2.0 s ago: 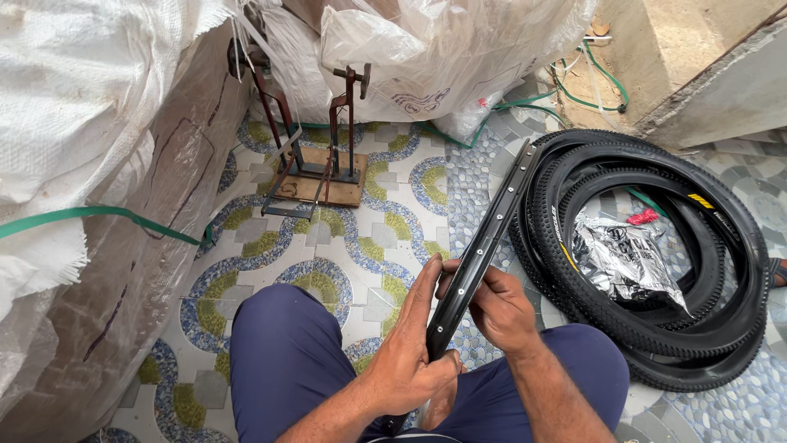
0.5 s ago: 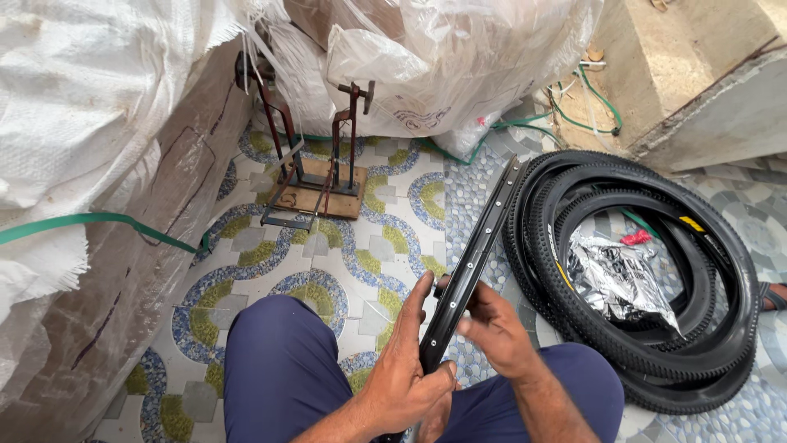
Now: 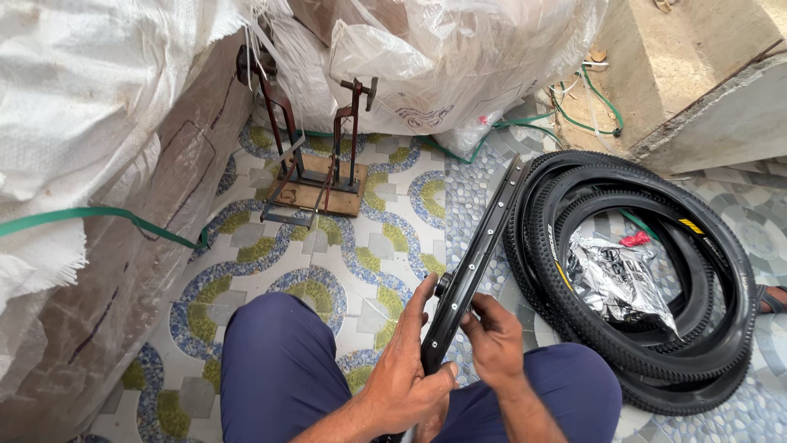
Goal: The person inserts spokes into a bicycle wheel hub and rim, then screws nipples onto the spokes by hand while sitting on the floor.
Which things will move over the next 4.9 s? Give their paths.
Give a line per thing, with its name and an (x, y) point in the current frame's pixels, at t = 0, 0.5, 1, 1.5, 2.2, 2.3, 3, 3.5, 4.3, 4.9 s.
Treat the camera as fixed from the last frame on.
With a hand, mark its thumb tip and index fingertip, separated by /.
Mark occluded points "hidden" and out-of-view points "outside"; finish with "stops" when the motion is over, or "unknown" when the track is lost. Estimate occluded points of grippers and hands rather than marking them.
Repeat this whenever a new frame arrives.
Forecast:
black spoked bicycle wheel: (461, 288) (466, 288) (464, 288) (461, 283) (466, 284) (465, 282) (466, 286) (472, 289) (473, 277) (461, 284)
left hand: (448, 375)/(422, 280) (447, 372)/(425, 280) (453, 370)/(427, 279) (451, 366)/(422, 277) (458, 368)/(428, 278) (456, 367)/(426, 278) (457, 368)/(428, 279) (460, 376)/(433, 282) (448, 398)/(442, 327) (463, 360)/(442, 268)
right hand: (457, 312)/(455, 294) (440, 301)/(471, 308) (450, 327)/(449, 292) (461, 306)/(459, 291) (454, 308)/(457, 291) (469, 305)/(457, 281) (461, 309)/(462, 294) (479, 308)/(457, 285) (487, 291)/(467, 279) (472, 298)/(460, 279)

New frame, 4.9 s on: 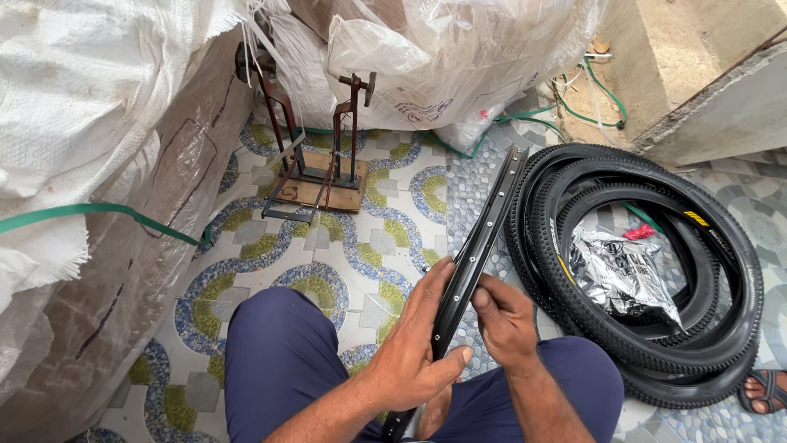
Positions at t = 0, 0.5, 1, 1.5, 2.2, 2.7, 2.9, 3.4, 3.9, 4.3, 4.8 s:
black spoked bicycle wheel: (464, 279) (475, 280) (480, 280) (476, 279) (478, 279) (474, 283) (472, 277) (469, 283) stops
small silver spoke wrench: hidden (488, 300) hidden hidden hidden hidden (497, 270) (487, 295) (476, 322) hidden hidden
left hand: (464, 354)/(445, 263) (445, 373)/(450, 273) (445, 380)/(454, 273) (449, 372)/(451, 274) (445, 373)/(451, 273) (451, 376)/(445, 285) (431, 395)/(440, 316) (449, 375)/(438, 279) (465, 371)/(448, 281) (464, 368)/(444, 282) (452, 369)/(443, 282)
right hand: (475, 294)/(463, 275) (463, 275)/(483, 283) (491, 300)/(462, 275) (457, 291)/(448, 269) (474, 308)/(470, 278) (470, 301)/(474, 280) (496, 279)/(497, 261) (467, 305)/(451, 288) (455, 311)/(471, 300) (462, 325)/(446, 295) (464, 325)/(452, 301)

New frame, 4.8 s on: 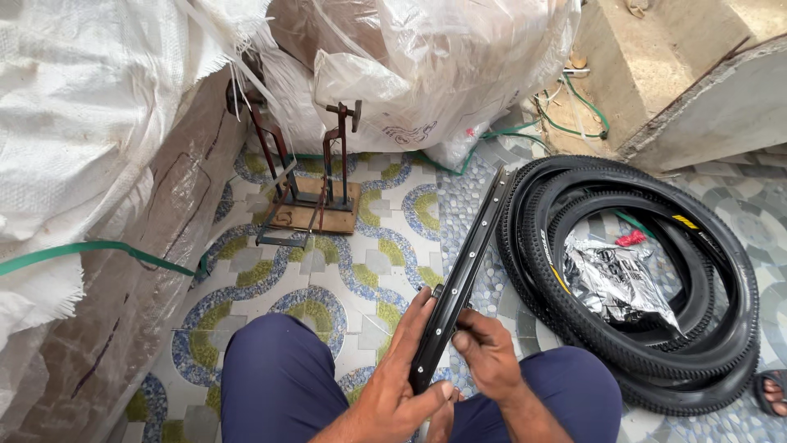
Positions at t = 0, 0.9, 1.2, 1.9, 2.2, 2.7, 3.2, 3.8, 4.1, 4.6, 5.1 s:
black spoked bicycle wheel: (453, 297) (457, 295) (456, 298) (472, 306) (474, 304) (469, 286) (459, 295) (456, 297) (460, 296) (468, 297) (479, 306)
left hand: (442, 383)/(428, 297) (435, 403)/(413, 316) (422, 313)/(451, 302) (409, 296)/(462, 319) (418, 309)/(452, 299) (448, 386)/(455, 331) (442, 375)/(437, 303) (442, 380)/(440, 298) (438, 388)/(441, 308) (440, 397)/(419, 296) (441, 305)/(467, 290)
right hand: (454, 338)/(440, 315) (429, 318)/(450, 303) (447, 326)/(458, 303) (445, 331)/(466, 315) (448, 312)/(473, 308) (488, 277)/(490, 266) (473, 301)/(465, 285) (468, 320)/(459, 305) (473, 308)/(480, 292) (473, 309)/(459, 274) (455, 312)/(477, 298)

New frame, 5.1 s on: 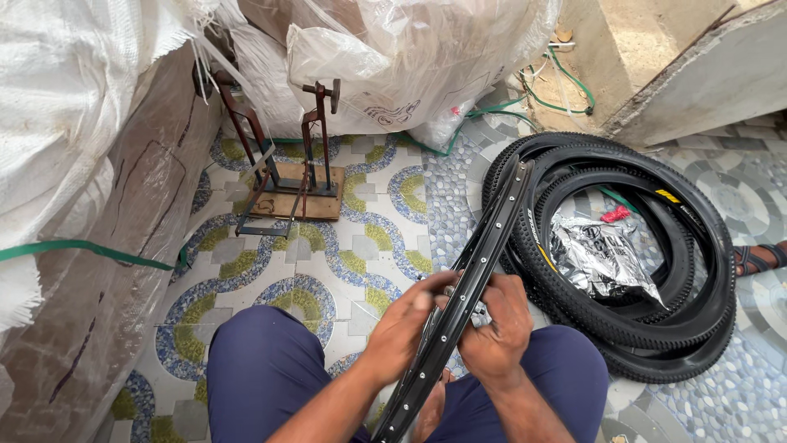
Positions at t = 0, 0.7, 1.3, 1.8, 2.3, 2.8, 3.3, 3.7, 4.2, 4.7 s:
black spoked bicycle wheel: (465, 293) (465, 284) (442, 284) (444, 279) (431, 279) (431, 286) (432, 287) (439, 281) (447, 284) (452, 285)
small silver spoke wrench: (481, 316) (464, 308) (453, 302) hidden hidden hidden (453, 312) (454, 314) (455, 316) hidden
left hand: (426, 293)/(453, 276) (415, 430)/(416, 321) (422, 377)/(412, 283) (420, 373)/(394, 279) (406, 404)/(390, 316) (417, 371)/(413, 277) (433, 363)/(413, 280) (439, 369)/(413, 283) (441, 371)/(405, 281) (442, 377)/(406, 286)
right hand: (441, 300)/(462, 285) (472, 295)/(472, 278) (452, 317)/(461, 297) (422, 311)/(423, 278) (437, 302)/(422, 288) (442, 314)/(442, 298) (437, 299)/(444, 285) (442, 302)/(434, 286) (417, 296)/(446, 300) (458, 313)/(438, 288)

